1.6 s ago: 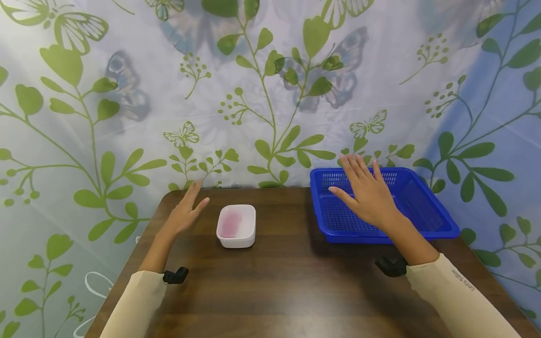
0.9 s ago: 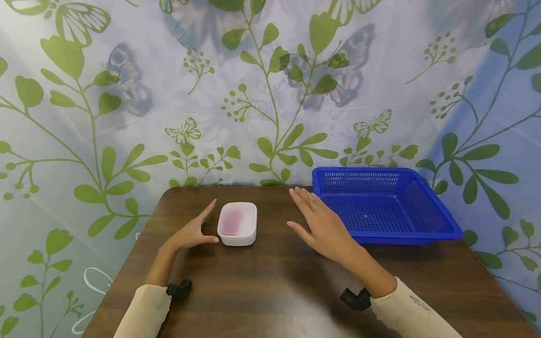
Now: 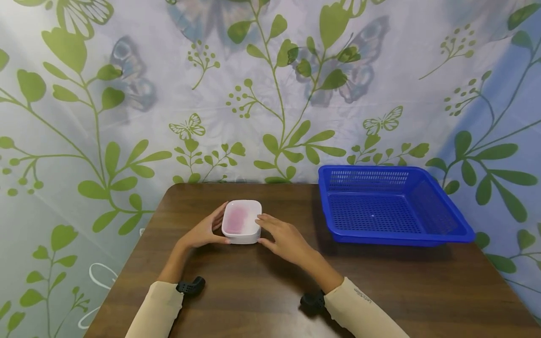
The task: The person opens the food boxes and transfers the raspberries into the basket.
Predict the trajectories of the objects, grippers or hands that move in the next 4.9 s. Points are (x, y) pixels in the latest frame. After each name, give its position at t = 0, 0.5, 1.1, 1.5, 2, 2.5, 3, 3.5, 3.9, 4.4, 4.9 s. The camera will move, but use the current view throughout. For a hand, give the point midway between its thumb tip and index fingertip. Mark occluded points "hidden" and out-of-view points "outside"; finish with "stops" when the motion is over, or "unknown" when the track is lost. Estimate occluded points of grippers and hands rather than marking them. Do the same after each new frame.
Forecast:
translucent plastic lid: (242, 217) (242, 217) (242, 218) (242, 217) (243, 217) (243, 217) (242, 212) (242, 210) (242, 208) (253, 195) (270, 196)
right hand: (260, 232) (257, 234) (256, 234) (257, 234) (257, 233) (256, 230) (256, 225) (258, 222) (258, 218) (271, 202) (286, 203)

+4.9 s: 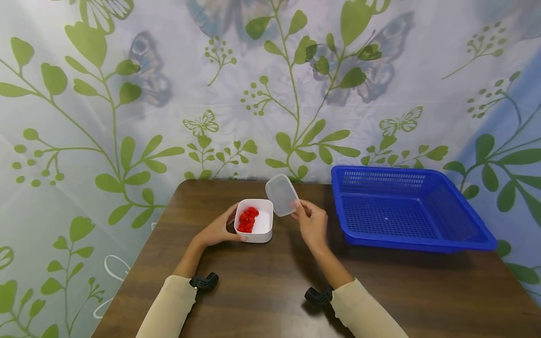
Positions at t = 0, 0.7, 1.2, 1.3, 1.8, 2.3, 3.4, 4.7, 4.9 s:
translucent plastic lid: (282, 195) (290, 210) (293, 219) stops
right hand: (299, 202) (306, 215) (312, 226) (312, 229) (313, 234) (317, 234) (282, 216) (256, 221) (257, 220)

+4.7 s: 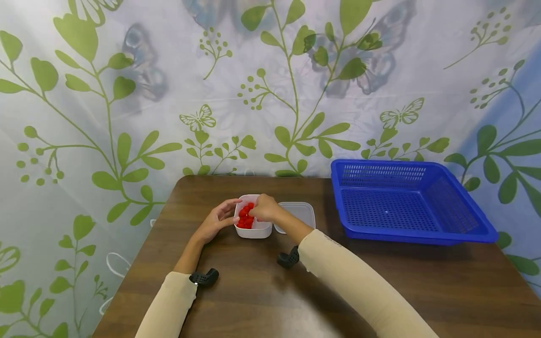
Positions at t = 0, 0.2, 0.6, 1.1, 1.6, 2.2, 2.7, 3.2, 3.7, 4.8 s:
red raspberry: hidden hidden hidden hidden hidden (249, 210) (255, 209) (263, 214) (267, 217) (282, 201)
right hand: (256, 217) (256, 216) (256, 214) (256, 213) (255, 211) (254, 211) (260, 209) (268, 213) (272, 215) (289, 201)

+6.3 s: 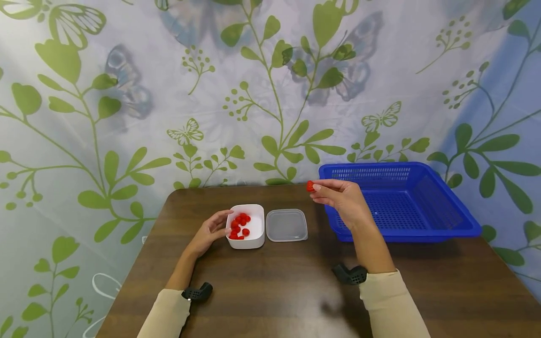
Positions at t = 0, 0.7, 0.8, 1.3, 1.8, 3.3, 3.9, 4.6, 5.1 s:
red raspberry: (310, 186) (336, 185) (339, 185) (342, 182) (338, 184) (344, 187) (344, 196) (346, 200) (345, 202)
right hand: (318, 185) (344, 184) (348, 183) (349, 180) (344, 183) (350, 186) (351, 195) (353, 200) (360, 187)

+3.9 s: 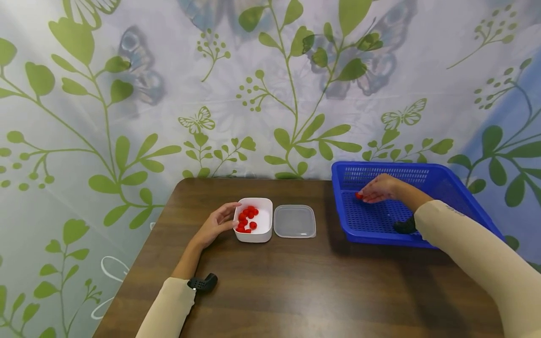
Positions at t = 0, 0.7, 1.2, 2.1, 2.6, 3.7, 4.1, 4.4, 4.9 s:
right hand: (364, 195) (367, 200) (375, 187) (361, 168) (346, 174) (291, 200) (277, 207) (269, 209) (261, 209)

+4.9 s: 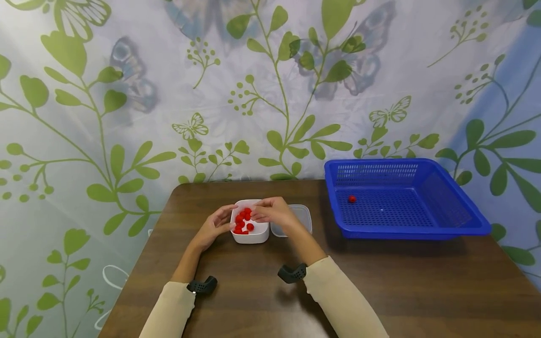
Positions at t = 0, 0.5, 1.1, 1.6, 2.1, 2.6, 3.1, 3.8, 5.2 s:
red raspberry: hidden hidden hidden hidden (239, 218) (240, 216) (240, 215) (245, 207) (276, 185)
right hand: (256, 209) (248, 211) (245, 214) (243, 217) (243, 220) (243, 216) (243, 215) (250, 205) (281, 185)

